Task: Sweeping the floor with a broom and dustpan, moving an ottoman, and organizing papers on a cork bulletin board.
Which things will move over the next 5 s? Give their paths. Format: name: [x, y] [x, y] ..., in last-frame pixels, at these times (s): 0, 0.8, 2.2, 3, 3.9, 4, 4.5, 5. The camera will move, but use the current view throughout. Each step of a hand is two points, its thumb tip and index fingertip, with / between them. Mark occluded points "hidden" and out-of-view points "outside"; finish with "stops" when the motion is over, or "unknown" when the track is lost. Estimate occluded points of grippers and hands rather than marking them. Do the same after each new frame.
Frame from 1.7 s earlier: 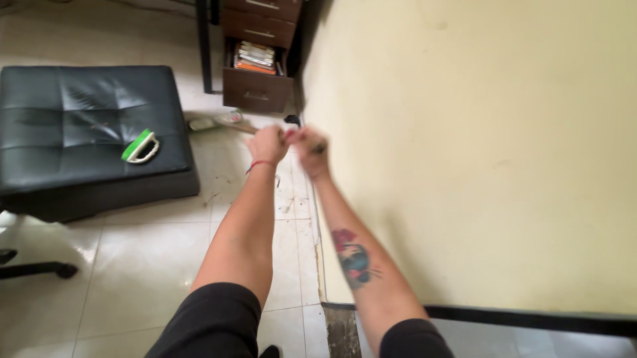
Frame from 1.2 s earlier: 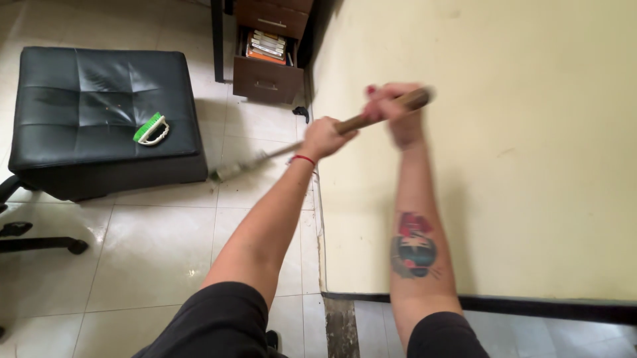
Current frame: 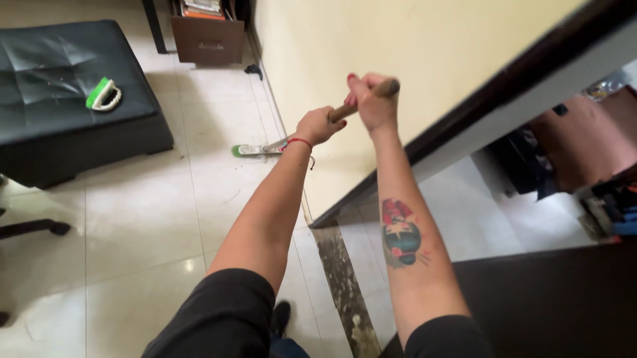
green-bristled broom with wooden handle: [291, 140] [372, 185] [207, 241] [286, 260] [430, 242] [348, 285] [328, 250] outside
left hand: [346, 124]/[334, 123] [374, 183]/[357, 182] [263, 217]/[252, 209] [341, 201]/[339, 202] [431, 226]/[413, 225] [430, 225]/[415, 224] [379, 246]/[366, 232] [463, 300]/[444, 294]
right hand: [351, 77]/[357, 98] [435, 102]/[437, 149] [256, 244]/[264, 245] [431, 183]/[415, 203] [544, 209]/[538, 243] [555, 221]/[540, 250] [386, 260]/[391, 265] [614, 351]/outside

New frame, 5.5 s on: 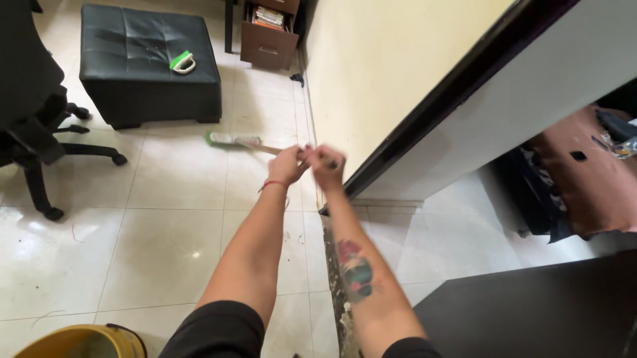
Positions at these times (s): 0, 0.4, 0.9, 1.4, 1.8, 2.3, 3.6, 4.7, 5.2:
green-bristled broom with wooden handle: [271, 150] [316, 116] [304, 59] [299, 30] [315, 1] [355, 26] [280, 103] stops
black leather ottoman: [149, 64] [149, 64] [149, 64] [149, 64] [149, 64] [149, 64] [149, 64] [149, 64] [166, 66]
left hand: [313, 158]/[304, 153] [323, 109]/[317, 116] [291, 62]/[285, 71] [291, 38]/[285, 34] outside [326, 1]/[322, 7] outside [170, 45]/[162, 27] [185, 77]/[172, 69]
right hand: [309, 145]/[310, 157] [311, 57]/[315, 76] [270, 30]/[277, 40] outside/[280, 10] outside outside outside [180, 47]/[181, 34] [192, 91]/[190, 67]

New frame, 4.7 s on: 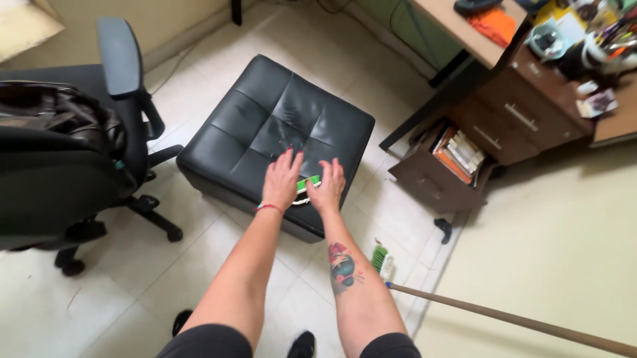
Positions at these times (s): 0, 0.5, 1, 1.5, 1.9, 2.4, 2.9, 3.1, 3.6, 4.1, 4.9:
black leather ottoman: [279, 139] [292, 149] [295, 152] [295, 156] [293, 145] [295, 104] [294, 91] [294, 90] [299, 90] [303, 73] [303, 73]
left hand: [293, 178]/[298, 151] [295, 196]/[287, 178] [308, 191]/[297, 173] [312, 194]/[298, 169] [311, 173]/[296, 148] [309, 128]/[295, 106] [307, 120]/[291, 100] [306, 119]/[290, 100] [301, 116]/[295, 101] [311, 114]/[307, 93] [319, 147]/[325, 109]
right hand: [307, 181]/[322, 162] [291, 220]/[310, 191] [295, 212]/[319, 184] [303, 218]/[330, 186] [301, 193]/[326, 164] [301, 146]/[323, 119] [300, 130]/[316, 104] [312, 147]/[320, 119] [309, 137]/[317, 116] [307, 142]/[315, 118] [320, 140]/[345, 113]

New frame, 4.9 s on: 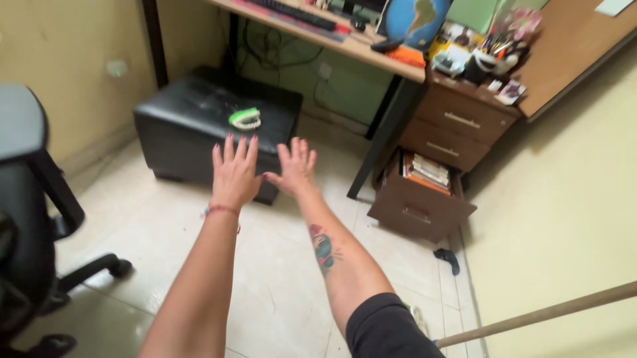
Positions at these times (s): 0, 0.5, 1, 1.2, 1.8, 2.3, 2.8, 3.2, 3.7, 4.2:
cork bulletin board with pinned papers: [582, 50] [582, 50] [582, 50] [582, 50] [582, 50] [582, 50] [582, 50] [582, 50] [582, 50] outside
left hand: [261, 177]/[254, 135] [237, 149]/[245, 105] [440, 21]/outside [565, 25]/outside outside [600, 17]/outside [599, 23]/outside [620, 33]/outside outside outside
right hand: [265, 175]/[282, 142] [250, 143]/[251, 102] [464, 81]/[495, 7] [584, 84]/outside outside [618, 55]/outside [606, 43]/outside [629, 48]/outside outside outside

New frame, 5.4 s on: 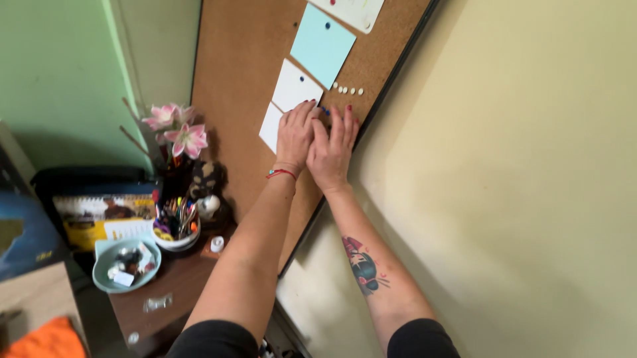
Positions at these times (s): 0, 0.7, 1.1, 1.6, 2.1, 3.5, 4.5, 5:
cork bulletin board with pinned papers: [294, 94] [274, 75] [278, 82] [285, 73] [350, 75] [321, 125] [331, 139] [348, 130]
left hand: [318, 123]/[319, 108] [312, 119]/[314, 101] [317, 137]/[316, 118] [274, 95]/[266, 81] [230, 63]/[211, 39] [337, 199]/[320, 175] [342, 201]/[326, 177] [332, 194]/[321, 169]
right hand: [319, 135]/[317, 116] [316, 119]/[315, 106] [326, 140]/[327, 122] [264, 109]/[257, 96] [247, 108]/[242, 98] [366, 181]/[393, 158] [373, 180]/[399, 161] [377, 167]/[405, 154]

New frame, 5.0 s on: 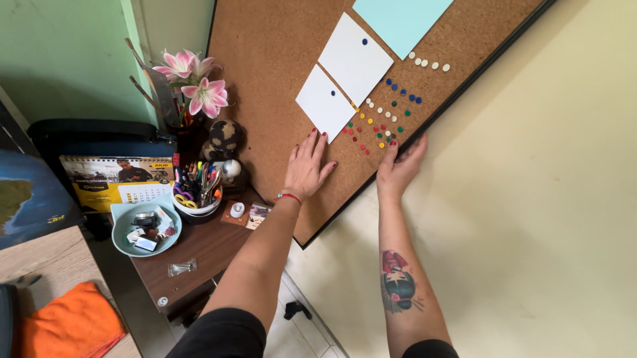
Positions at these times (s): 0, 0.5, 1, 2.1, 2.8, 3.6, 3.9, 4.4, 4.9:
cork bulletin board with pinned papers: [343, 80] [333, 83] [333, 83] [333, 83] [333, 83] [322, 61] [319, 62] [284, 87] [298, 85]
round tan and black ornament: [224, 137] [224, 137] [164, 139] [138, 146] [156, 125] stops
left hand: [333, 163]/[322, 134] [246, 151]/[244, 129] [128, 157]/[120, 133] [127, 153]/[105, 131] [257, 147]/[249, 119] [337, 177]/[305, 128] [336, 178]/[304, 131] [330, 192]/[293, 162] [350, 203]/[309, 165]
right hand: [392, 144]/[424, 132] [265, 145]/[268, 126] [168, 154]/[171, 123] [159, 148]/[148, 138] [284, 119]/[284, 106] [387, 83]/[391, 81] [383, 88]/[387, 86] [337, 119]/[341, 134] [363, 121]/[363, 131]

